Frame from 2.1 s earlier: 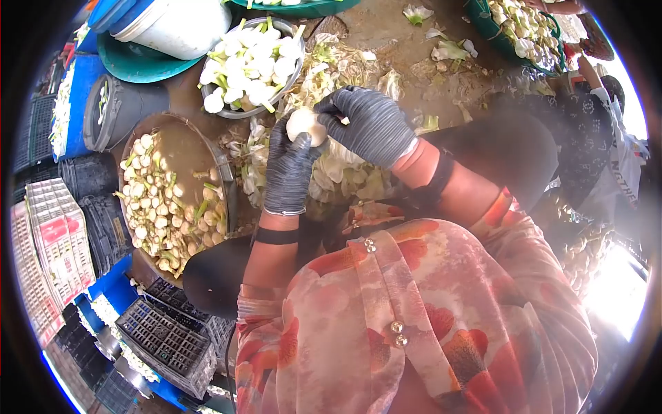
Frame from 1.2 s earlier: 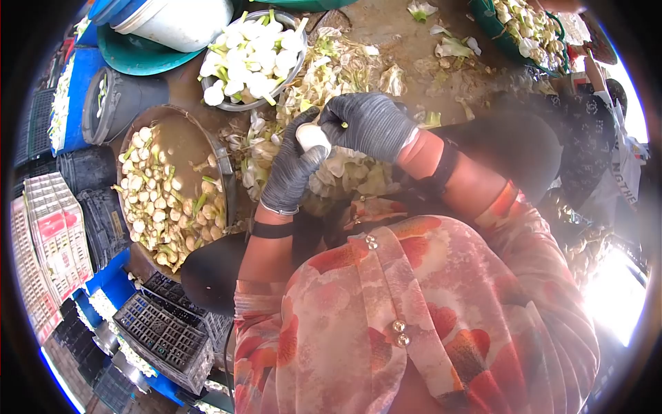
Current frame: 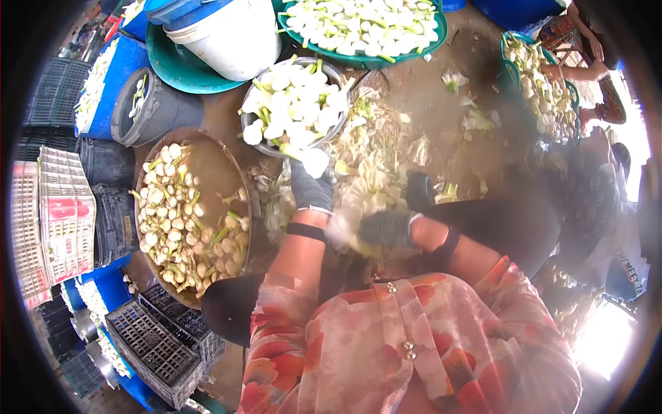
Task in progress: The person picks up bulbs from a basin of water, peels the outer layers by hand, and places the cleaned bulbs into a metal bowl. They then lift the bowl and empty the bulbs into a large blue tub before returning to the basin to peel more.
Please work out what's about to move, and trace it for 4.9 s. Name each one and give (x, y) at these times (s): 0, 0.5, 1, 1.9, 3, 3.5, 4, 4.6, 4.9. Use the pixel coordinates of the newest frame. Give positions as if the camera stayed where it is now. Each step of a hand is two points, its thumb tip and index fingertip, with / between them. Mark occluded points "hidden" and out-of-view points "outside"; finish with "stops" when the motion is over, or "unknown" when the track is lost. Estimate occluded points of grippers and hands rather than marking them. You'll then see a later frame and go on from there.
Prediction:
garlic bulb with green stem: hidden hidden hidden hidden (347, 183) (344, 190) (350, 202) (376, 185) (379, 176)
left hand: (303, 149)/(314, 150) (325, 80)/(317, 66) (344, 75)/(342, 67) (248, 195)/(247, 193) (354, 188)/(343, 167) (344, 192)/(346, 171) (360, 211)/(354, 176) (387, 204)/(381, 164) (390, 193)/(380, 157)
right hand: (360, 243)/(362, 234) (360, 215)/(361, 210) (350, 196)/(360, 192) (336, 207)/(349, 207) (366, 184)/(370, 178) (393, 152)/(395, 141) (369, 194)/(370, 188) (384, 177)/(386, 173) (388, 177)/(389, 167)

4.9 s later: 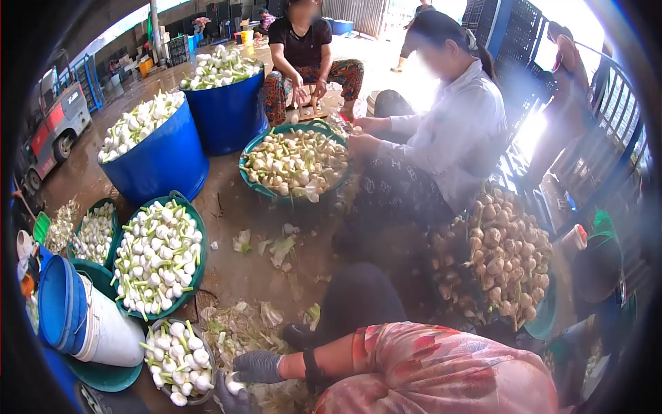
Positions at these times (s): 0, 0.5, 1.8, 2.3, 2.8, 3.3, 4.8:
left hand: (246, 387)/(224, 373) (223, 392)/(219, 379) (195, 392)/(183, 380) unknown
right hand: (238, 379)/(238, 369) (266, 378)/(265, 372) (235, 374)/(212, 348) (258, 402)/(219, 363) outside/(228, 387) outside (186, 324)/(194, 324)

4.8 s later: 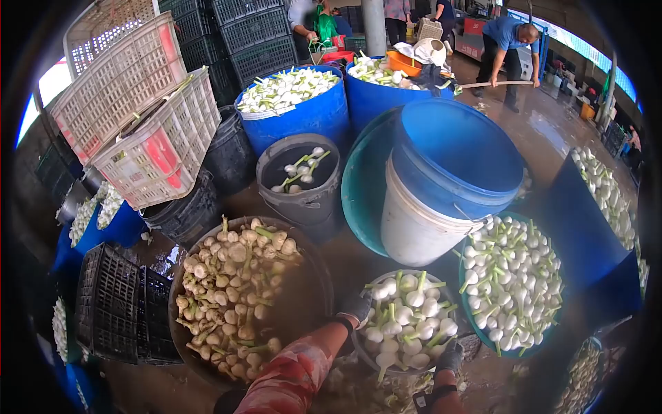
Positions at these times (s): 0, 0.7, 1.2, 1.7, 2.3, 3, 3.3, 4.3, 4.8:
metal bowl: (405, 323) (410, 341) (438, 404) hidden hidden (499, 133) (486, 134) (391, 58) (321, 65)
left hand: (371, 292)/(362, 290) (372, 300)/(368, 300) (399, 352)/(402, 351) (549, 391)/(542, 386) unknown
right hand: (454, 337)/(450, 340) (462, 362)/(455, 361) outside unknown

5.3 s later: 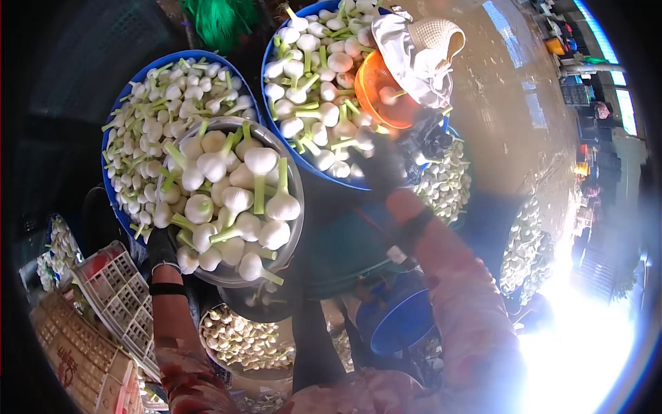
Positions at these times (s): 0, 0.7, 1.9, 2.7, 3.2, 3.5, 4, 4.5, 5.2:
woven sun hat with white brim: (420, 54) (420, 54) (426, 48) (455, 28) (305, 32) outside (236, 18) stops
black cloth: (424, 135) (435, 141) hidden (484, 40) outside outside hidden hidden hidden
orange plastic strainer: (387, 89) (387, 89) (387, 89) (387, 89) (387, 89) (387, 89) (387, 89) (380, 85) (400, 57)
right hand: (349, 154)/(367, 135) (432, 143)/(433, 135) (418, 94)/(423, 92) (493, 23)/(493, 1) outside outside outside (350, 87)/(369, 71) (415, 62)/(414, 63)

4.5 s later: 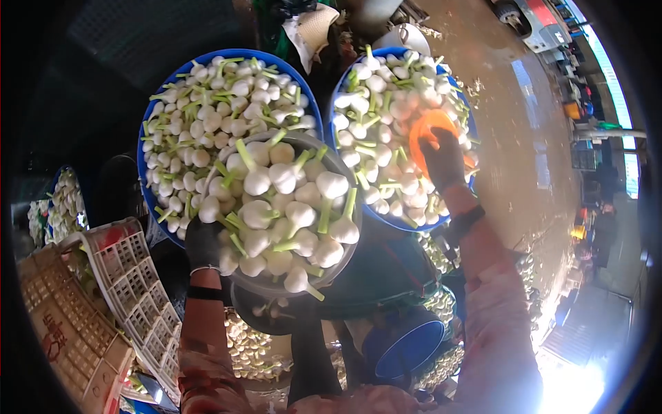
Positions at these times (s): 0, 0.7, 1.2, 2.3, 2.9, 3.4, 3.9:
metal bowl: (281, 215) (278, 215) (278, 213) (285, 215) (289, 219) (393, 178) (438, 161)
orange plastic strainer: (433, 140) (459, 122) (428, 87) (263, 133) stops
left hand: (217, 222)/(212, 220) (207, 222)/(207, 215) (213, 218)/(210, 216) (217, 224)/(212, 215) (219, 234)/(213, 234) (384, 74)/(371, 82) (456, 102)/(440, 80)
right hand: (420, 140)/(434, 129) (478, 136)/(472, 133) (464, 90)/(451, 88) (399, 127)/(404, 125) (360, 213)/(357, 208) (416, 208)/(409, 210) (464, 186)/(453, 179)

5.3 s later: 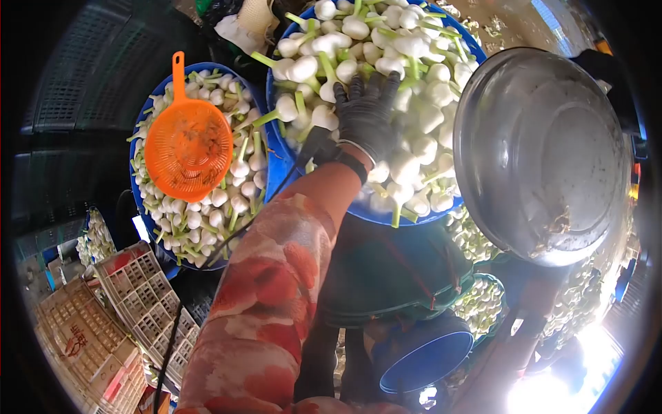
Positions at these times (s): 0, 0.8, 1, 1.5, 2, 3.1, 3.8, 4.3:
metal bowl: (541, 157) (543, 252) (540, 303) (521, 411) outside (422, 393) (383, 375) (406, 378)
scrap of garlic peel: (560, 224) (560, 224) (493, 298) outside hidden hidden hidden hidden
left hand: (401, 114)/(394, 71) (479, 349)/(516, 309) (509, 402)/(551, 389) outside outside (403, 411)/(400, 405) (367, 388)/(362, 379) (380, 353)/(374, 346)
right hand: (577, 232)/(558, 213) (577, 321)/(566, 290) (562, 363)/(550, 337) outside outside outside (413, 409)/(411, 407) (398, 395)/(399, 393)

